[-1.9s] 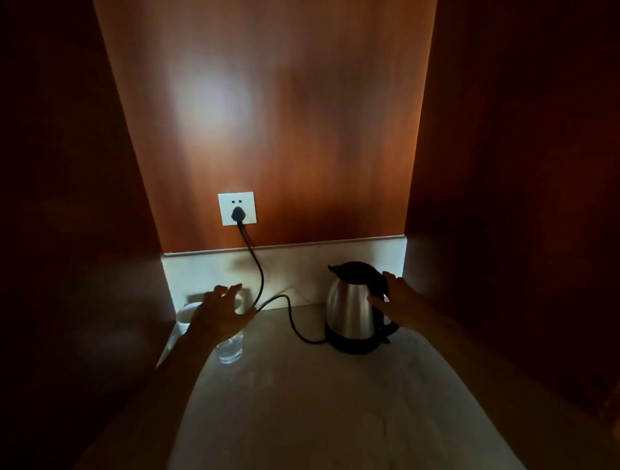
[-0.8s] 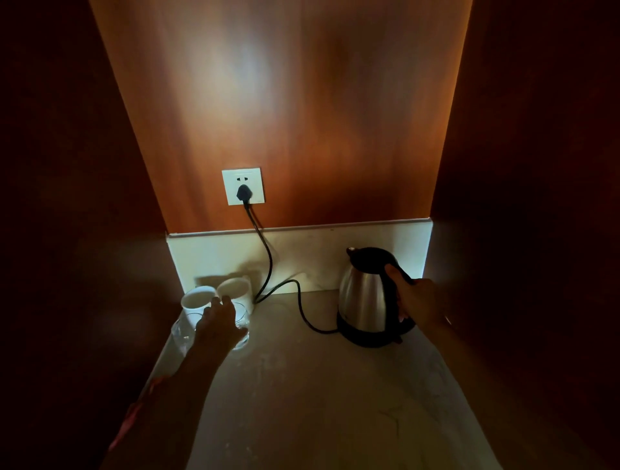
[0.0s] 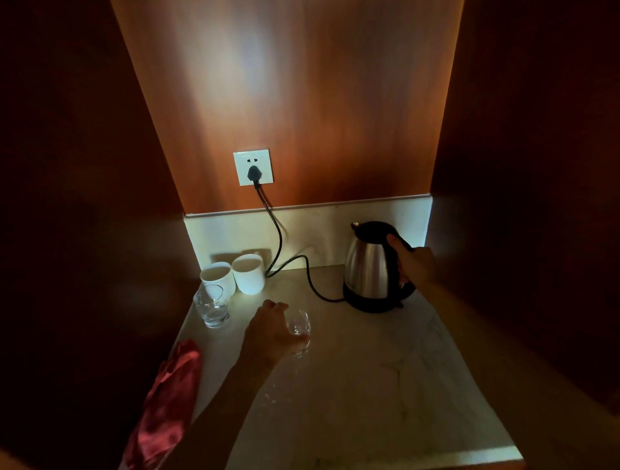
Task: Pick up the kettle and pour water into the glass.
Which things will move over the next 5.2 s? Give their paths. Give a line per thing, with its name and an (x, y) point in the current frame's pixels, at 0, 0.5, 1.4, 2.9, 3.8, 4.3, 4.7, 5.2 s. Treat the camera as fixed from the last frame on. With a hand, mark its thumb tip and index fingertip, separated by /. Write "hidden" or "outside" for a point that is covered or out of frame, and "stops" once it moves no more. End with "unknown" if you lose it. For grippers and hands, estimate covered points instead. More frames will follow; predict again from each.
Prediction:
stainless steel electric kettle: (373, 266) (373, 266) (366, 264) (357, 358) (351, 352) (350, 349) (349, 347) (350, 355)
clear drinking glass: (295, 331) (293, 332) (290, 335) (273, 363) (273, 361) (275, 361) stops
left hand: (312, 334)/(290, 304) (311, 346)/(291, 312) (308, 346)/(288, 319) (292, 381)/(277, 337) (291, 376)/(278, 338) (290, 378)/(279, 340) (287, 378)/(276, 344) (292, 377)/(277, 334)
right hand: (388, 238)/(403, 265) (387, 237)/(403, 263) (397, 215)/(409, 249) (330, 291)/(371, 310) (314, 290)/(353, 301) (306, 288)/(344, 296) (301, 290)/(340, 294) (309, 291)/(347, 300)

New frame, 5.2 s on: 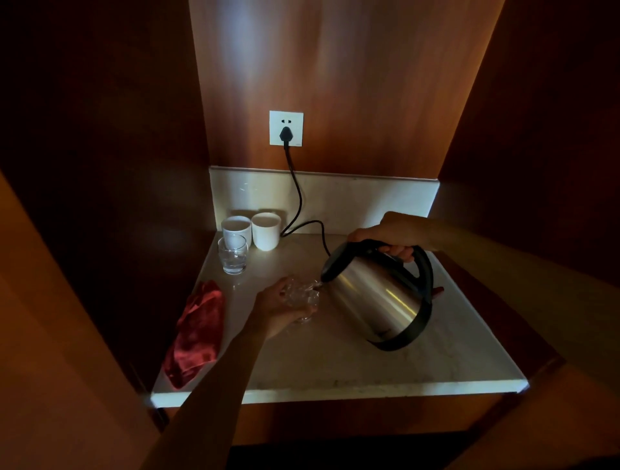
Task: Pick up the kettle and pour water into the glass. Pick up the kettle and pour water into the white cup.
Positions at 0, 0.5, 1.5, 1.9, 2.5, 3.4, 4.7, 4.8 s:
stainless steel electric kettle: (378, 294) (379, 289) (392, 231) (383, 220) (362, 206) (342, 209) (375, 262) (379, 266)
clear drinking glass: (302, 300) (302, 297) (313, 239) (305, 242) stops
white ceramic cup: (266, 231) (266, 231) (266, 231) (266, 231) (266, 231) (267, 231) (308, 302) (311, 302)
left hand: (317, 314)/(302, 279) (315, 316)/(304, 283) (326, 243)/(315, 239) (320, 244)/(307, 238) (308, 255)/(302, 239) (282, 237)/(269, 206) (328, 312)/(312, 268) (332, 314)/(316, 269)
right hand: (350, 237)/(384, 246) (379, 228)/(410, 251) (421, 194)/(429, 222) (412, 188)/(422, 211) (388, 172)/(399, 197) (371, 171)/(385, 197) (410, 207)/(424, 246) (413, 211)/(429, 249)

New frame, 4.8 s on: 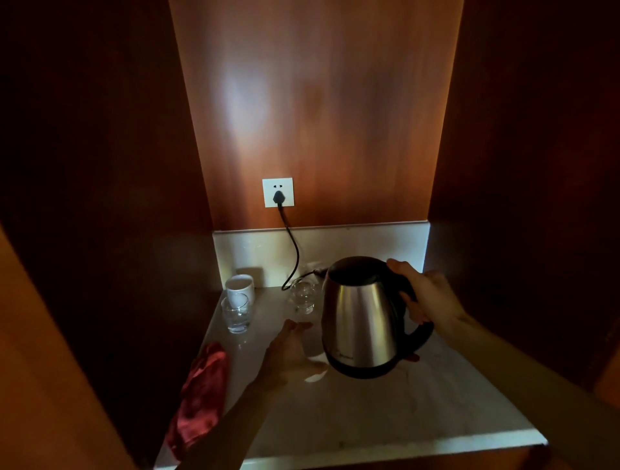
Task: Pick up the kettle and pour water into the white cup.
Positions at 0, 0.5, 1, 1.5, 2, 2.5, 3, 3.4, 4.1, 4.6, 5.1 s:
stainless steel electric kettle: (363, 317) (378, 325) (393, 351) (388, 357) (389, 354) (389, 349) (387, 344) (386, 340) (383, 336) stops
right hand: (388, 261)/(408, 296) (393, 263)/(420, 299) (381, 282)/(418, 308) (363, 294)/(397, 314) (359, 295)/(394, 308) (355, 292)/(391, 301) (348, 289)/(383, 295) (346, 289)/(379, 293) (341, 287)/(373, 289) stops

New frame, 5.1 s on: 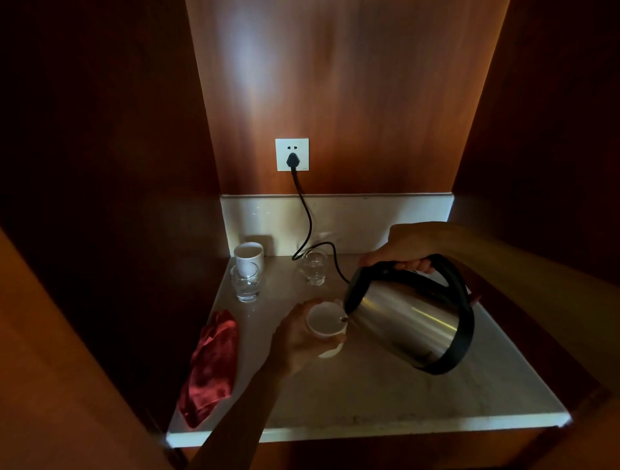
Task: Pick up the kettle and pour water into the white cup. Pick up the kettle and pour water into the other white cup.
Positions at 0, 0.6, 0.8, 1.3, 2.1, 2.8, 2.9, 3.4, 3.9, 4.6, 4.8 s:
stainless steel electric kettle: (410, 315) (411, 331) (409, 332) (382, 281) (358, 256) (352, 245) (350, 244) (338, 242) (337, 242) (379, 310) (389, 337)
white ceramic cup: (326, 328) (326, 328) (325, 329) (316, 323) (289, 267) stops
white ceramic cup: (249, 256) (249, 256) (249, 256) (249, 256) (249, 256) (249, 256) (249, 256) (253, 256) (254, 235) (306, 310) (312, 341)
left hand: (348, 340)/(325, 301) (346, 342)/(328, 303) (345, 341)/(328, 305) (336, 336)/(321, 303) (307, 264)/(288, 254) (311, 268)/(282, 252) (307, 253)/(279, 245) (267, 265)/(242, 244) (271, 230)/(254, 215) (327, 322)/(305, 288) (335, 354)/(312, 306)
right hand: (362, 263)/(399, 266) (380, 266)/(415, 278) (386, 265)/(419, 282) (394, 219)/(419, 252) (380, 207)/(403, 237) (373, 202)/(394, 228) (371, 200)/(392, 227) (362, 198)/(383, 224) (364, 196)/(382, 227) (409, 244)/(432, 290) (420, 267)/(444, 315)

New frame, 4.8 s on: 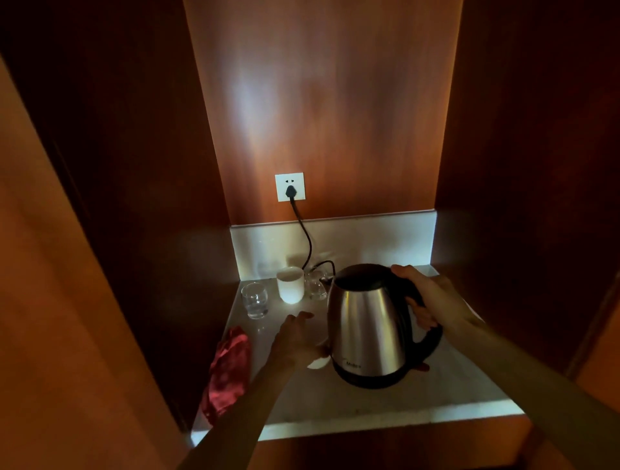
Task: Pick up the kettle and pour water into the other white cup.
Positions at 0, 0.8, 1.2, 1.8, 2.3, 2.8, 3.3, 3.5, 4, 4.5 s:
stainless steel electric kettle: (372, 325) (398, 352) (398, 358) (393, 361) (389, 356) (388, 351) (385, 346) (385, 345) stops
white ceramic cup: (315, 344) (323, 355) stops
left hand: (334, 352)/(313, 313) (344, 360)/(316, 331) (343, 362)/(318, 332) (341, 359)/(315, 328) stops
right hand: (392, 267)/(413, 302) (405, 289)/(436, 320) (385, 292)/(413, 317) (363, 296)/(396, 310) (355, 295)/(387, 304) (346, 293)/(380, 299) (337, 295)/(374, 296) stops

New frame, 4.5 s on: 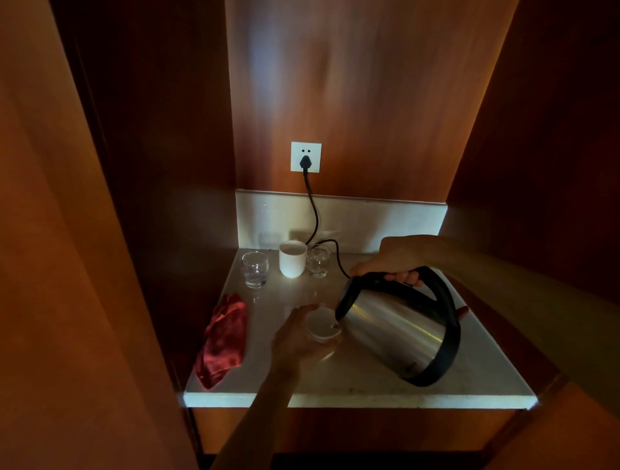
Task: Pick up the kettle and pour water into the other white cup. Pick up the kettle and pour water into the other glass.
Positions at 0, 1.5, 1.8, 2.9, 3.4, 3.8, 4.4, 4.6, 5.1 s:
stainless steel electric kettle: (398, 327) (402, 347) (403, 351) (336, 266) (320, 226) (318, 218) (320, 226) (319, 226) (316, 240)
white ceramic cup: (323, 330) (324, 331) (324, 331) (277, 248) (265, 227) (267, 238) (267, 248) (267, 246) (267, 243)
left hand: (345, 336)/(321, 304) (347, 339)/(323, 304) (348, 339)/(323, 303) (301, 242)/(271, 236) (277, 223)/(255, 211) (280, 228)/(257, 227) (274, 242)/(258, 238) (280, 243)/(252, 233) (272, 271)/(252, 252)
right hand: (352, 273)/(389, 277) (367, 281)/(401, 295) (370, 283)/(403, 299) (370, 213)/(382, 247) (347, 181)/(360, 207) (341, 179)/(355, 201) (342, 186)/(356, 208) (339, 186)/(354, 208) (336, 199)/(348, 223)

